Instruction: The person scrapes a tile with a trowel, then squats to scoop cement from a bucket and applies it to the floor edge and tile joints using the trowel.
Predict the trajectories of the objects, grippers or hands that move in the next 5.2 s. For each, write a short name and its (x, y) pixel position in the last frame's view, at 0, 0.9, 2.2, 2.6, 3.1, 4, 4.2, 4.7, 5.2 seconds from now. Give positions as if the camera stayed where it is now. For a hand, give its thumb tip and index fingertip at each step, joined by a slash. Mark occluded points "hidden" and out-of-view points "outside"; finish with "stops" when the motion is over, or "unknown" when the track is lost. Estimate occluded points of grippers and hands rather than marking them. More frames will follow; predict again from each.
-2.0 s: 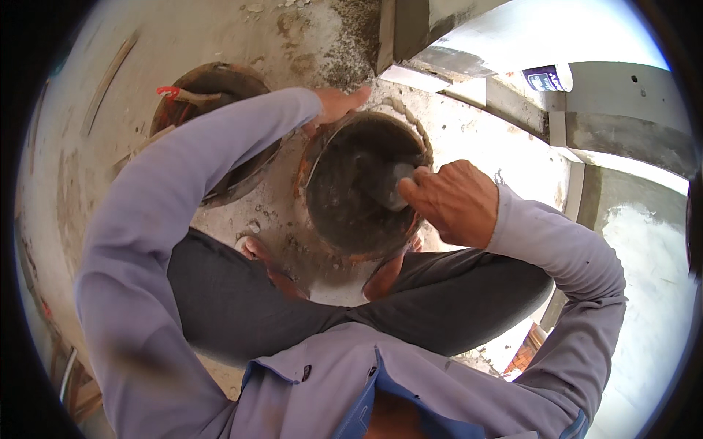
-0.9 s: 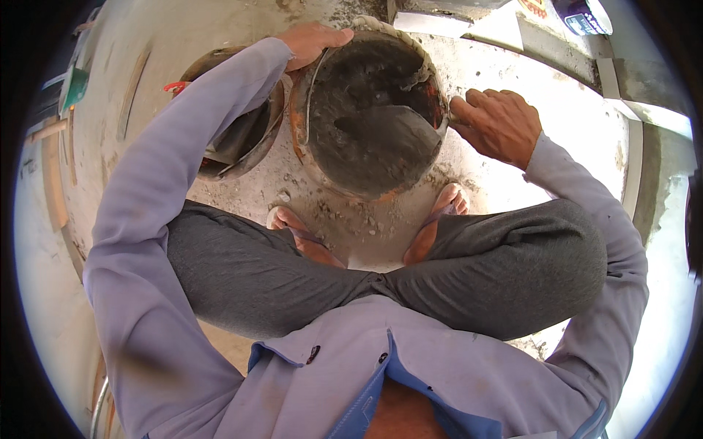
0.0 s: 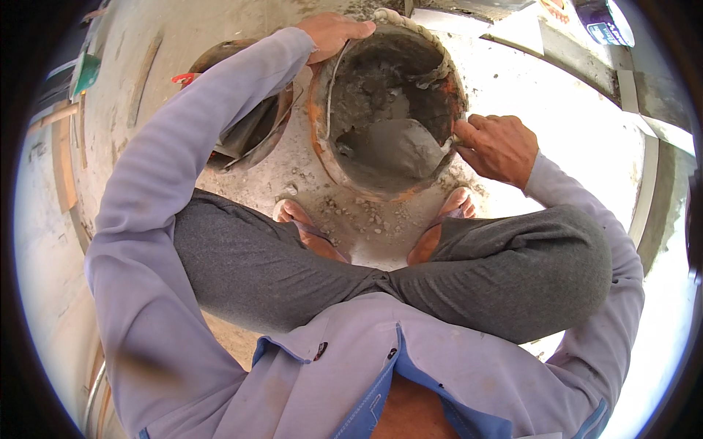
pointed metal trowel: (409, 147) (411, 152) (522, 42) (522, 37) (543, 49) (391, 138) (384, 134) (389, 134) (384, 144)
left hand: (373, 30)/(361, 33) (369, 27)/(358, 32) (310, 132)/(314, 104) (299, 197)/(303, 171) (294, 217)/(293, 195) (235, 149)/(238, 130) (244, 169)/(244, 149) (236, 162)/(237, 146) (241, 146)/(243, 141)
right hand: (461, 148)/(473, 137) (462, 156)/(467, 143) (543, 83)/(550, 83) (552, 68)/(558, 76) (569, 85)/(578, 87) (451, 108)/(451, 96) (440, 104)/(436, 95) (437, 129)/(448, 117) (435, 136)/(443, 119)

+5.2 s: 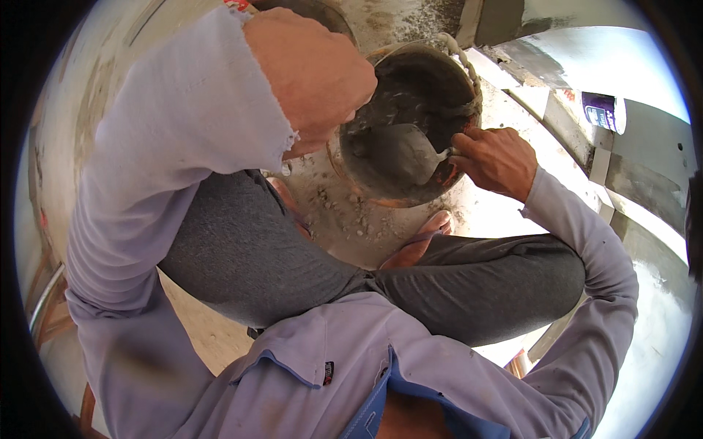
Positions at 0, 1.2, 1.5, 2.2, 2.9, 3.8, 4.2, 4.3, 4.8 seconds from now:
pointed metal trowel: (411, 154) (534, 89) (537, 82) (546, 118) (546, 131) (415, 126) (415, 131) (409, 138) (426, 138)
left hand: (339, 99)/(334, 96) (314, 113)/(315, 108) (314, 117)/(318, 111) (320, 118)/(322, 114) (330, 108)/(341, 100) (401, 51)/(380, 37) (390, 40)/(373, 31) (391, 42)/(374, 31) (362, 43)/(369, 38)
right hand: (461, 162)/(471, 150) (552, 130)/(562, 138) (554, 123)/(563, 133) (553, 153)/(559, 152) (575, 182)/(582, 166) (466, 151)/(470, 138) (455, 161)/(462, 152) (454, 162)/(461, 152) (472, 167)/(470, 146)

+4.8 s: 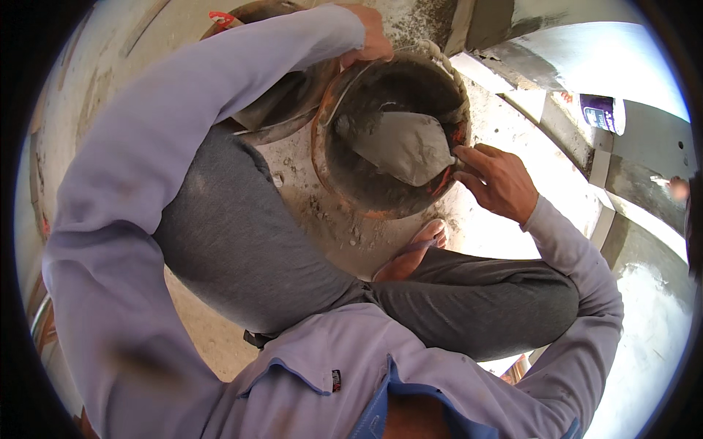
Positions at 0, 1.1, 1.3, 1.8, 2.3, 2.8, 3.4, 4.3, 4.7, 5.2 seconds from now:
pointed metal trowel: (414, 148) (525, 84) (525, 79) (545, 108) (526, 86) (494, 99) (469, 96) (515, 85) (543, 102) (556, 105)
left hand: (350, 52)/(357, 46) (312, 241)/(326, 215) (304, 235)/(318, 213) (291, 221)/(303, 202) (292, 213)/(306, 202) (312, 219)/(303, 200) (287, 217)/(291, 206) (310, 203)/(306, 194) (303, 209)/(303, 198) (295, 213)/(299, 199)
right hand: (462, 176)/(460, 155) (545, 130)/(554, 132) (547, 124)/(556, 131) (555, 156)/(563, 164) (542, 131)/(547, 132) (500, 152)/(508, 149) (450, 147)/(459, 136) (533, 130)/(540, 129) (551, 147)/(556, 145) (566, 150)/(570, 147)

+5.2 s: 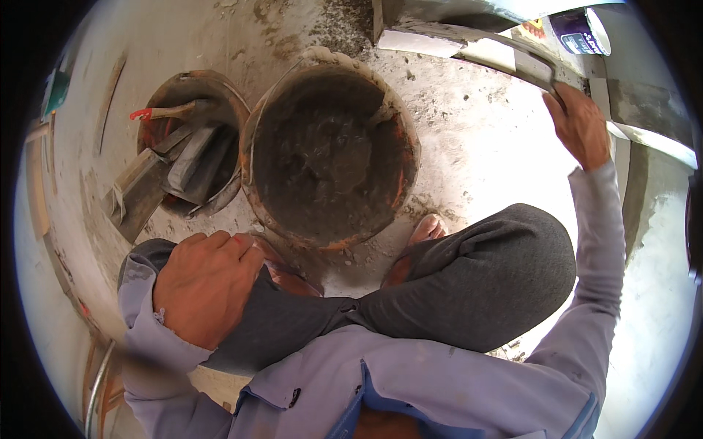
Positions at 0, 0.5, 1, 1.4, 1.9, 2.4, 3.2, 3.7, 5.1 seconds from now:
pointed metal trowel: (516, 46) (525, 48) (549, 62) (442, 146) (365, 174) (366, 189) (356, 203) (366, 188) (508, 48)
left hand: (244, 278)/(245, 264) (239, 282)/(246, 269) (240, 284)/(248, 266) (250, 91)/(232, 81) (301, 65)/(285, 68) (302, 65)/(281, 74) (285, 79)/(282, 77) (289, 80)/(285, 79) (249, 271)/(254, 242)
right hand: (547, 97)/(551, 90) (548, 98)/(553, 86) (580, 108)/(587, 95) (536, 159)/(530, 135) (412, 145)/(410, 135) (416, 168)/(417, 158) (417, 173)/(400, 160) (425, 180)/(408, 159) (546, 87)/(550, 86)

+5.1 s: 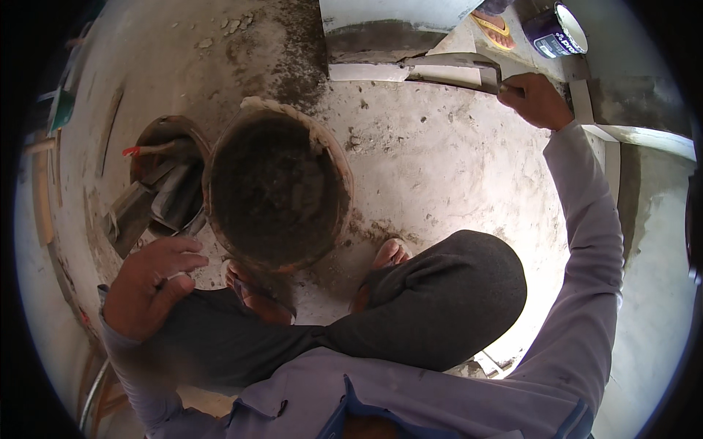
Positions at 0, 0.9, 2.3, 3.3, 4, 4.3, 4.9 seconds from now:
pointed metal trowel: (459, 61) (491, 69) (311, 220) (332, 212) (453, 91) (461, 78) (476, 61)
left hand: (190, 282)/(198, 261) (191, 336)/(187, 310) (174, 314)/(162, 291) (167, 293)/(163, 281) (165, 262)/(166, 263) (164, 263)/(165, 262) (163, 269)/(165, 260)
right hand: (502, 96)/(510, 95) (529, 117)/(533, 100) (355, 192)/(336, 176) (384, 212)/(369, 191) (487, 137)/(501, 135) (493, 117)/(512, 119) (527, 108)/(535, 106)

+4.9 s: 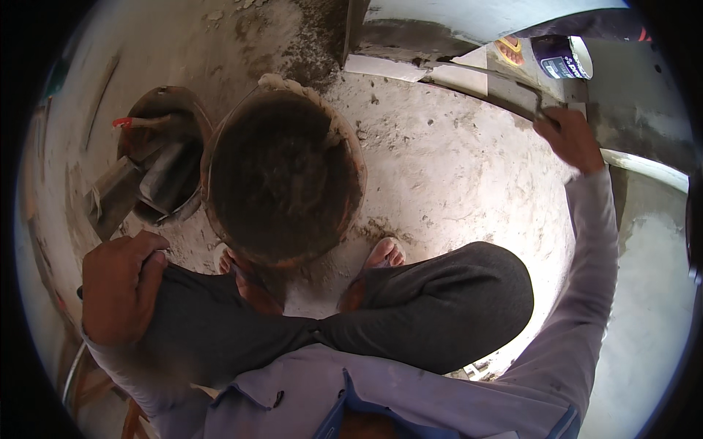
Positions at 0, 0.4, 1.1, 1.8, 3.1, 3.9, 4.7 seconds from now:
pointed metal trowel: (494, 75) (474, 64) (519, 74) (516, 85) (297, 201) (294, 222) (451, 146)
left hand: (154, 260)/(157, 249) (158, 258)/(161, 244) (163, 283)/(165, 258) (154, 305)/(154, 265) (148, 312)/(146, 295) (143, 310)/(144, 298) (157, 290)/(157, 260)
right hand: (536, 126)/(543, 125) (514, 106)/(523, 106) (559, 119)/(565, 107) (560, 166)/(563, 128) (358, 192)/(329, 169) (351, 207)/(324, 191) (504, 208)/(505, 180)

